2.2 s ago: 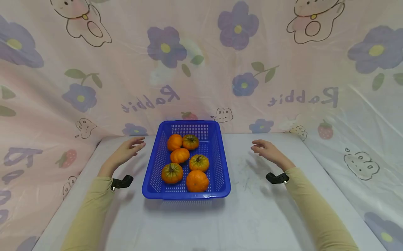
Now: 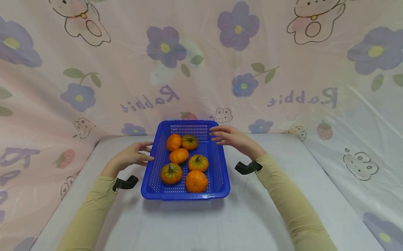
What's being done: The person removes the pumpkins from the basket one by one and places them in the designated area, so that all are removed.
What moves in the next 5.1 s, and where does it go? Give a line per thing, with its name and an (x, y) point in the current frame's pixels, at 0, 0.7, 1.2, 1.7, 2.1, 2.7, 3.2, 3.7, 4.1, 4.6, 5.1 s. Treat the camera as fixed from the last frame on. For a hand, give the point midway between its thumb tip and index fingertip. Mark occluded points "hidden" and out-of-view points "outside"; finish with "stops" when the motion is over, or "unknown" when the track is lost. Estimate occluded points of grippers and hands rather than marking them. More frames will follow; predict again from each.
right hand: (214, 132) (201, 139) (195, 141) (193, 145) (193, 149) (192, 154) (194, 159) (194, 161) (194, 164) (194, 165) (194, 162)

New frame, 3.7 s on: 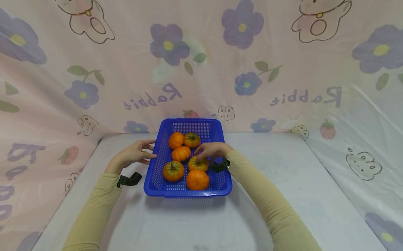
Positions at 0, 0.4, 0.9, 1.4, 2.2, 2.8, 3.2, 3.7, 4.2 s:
small orange pumpkin: (198, 165) (197, 166) (197, 166) (196, 163) (208, 139) (226, 131) (234, 133) (239, 139) (238, 145)
right hand: (196, 160) (197, 162) (197, 163) (196, 160) (212, 134) (233, 127) (242, 129) (247, 137) (247, 143)

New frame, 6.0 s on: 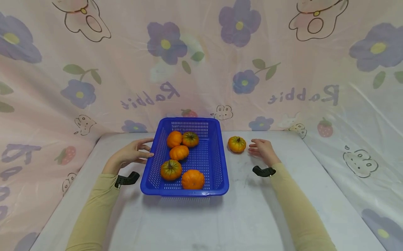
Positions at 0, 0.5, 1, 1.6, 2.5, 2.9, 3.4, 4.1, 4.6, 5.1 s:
right hand: (255, 140) (254, 132) (246, 128) (228, 131) (206, 141) (201, 147) (196, 154) (193, 161) (191, 168) (191, 177)

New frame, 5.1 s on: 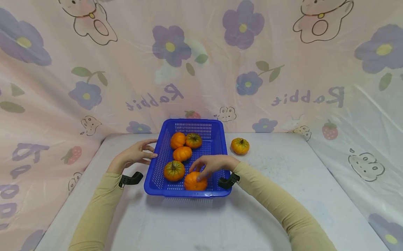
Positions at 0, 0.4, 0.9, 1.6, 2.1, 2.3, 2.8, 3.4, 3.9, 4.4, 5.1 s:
small orange pumpkin: (196, 181) (196, 181) (196, 181) (199, 170) (208, 159) (212, 156) (224, 151) (244, 147) (254, 148) (259, 150) (261, 149)
right hand: (194, 178) (195, 180) (195, 179) (200, 168) (210, 157) (215, 154) (228, 149) (248, 147) (258, 147) (262, 149) (264, 148)

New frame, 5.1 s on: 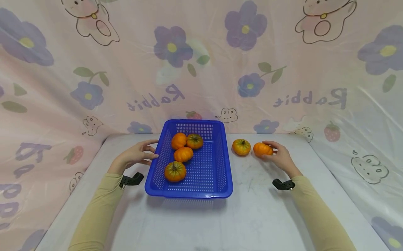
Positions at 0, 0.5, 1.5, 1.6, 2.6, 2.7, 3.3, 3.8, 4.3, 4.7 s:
right hand: (266, 149) (266, 148) (266, 149) (266, 149) (266, 147) (267, 146) (272, 133) (253, 126) (232, 127) (214, 133)

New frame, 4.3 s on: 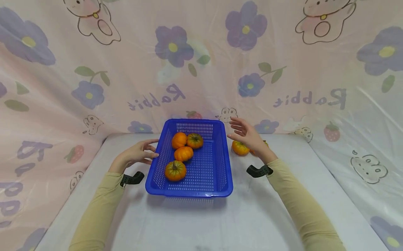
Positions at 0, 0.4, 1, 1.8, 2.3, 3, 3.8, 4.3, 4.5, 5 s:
small orange pumpkin: (176, 171) (176, 171) (176, 171) (176, 171) (176, 171) (175, 171) (173, 180) stops
right hand: (232, 127) (214, 132) (193, 139) (179, 157) (176, 164) (176, 168) (178, 175) stops

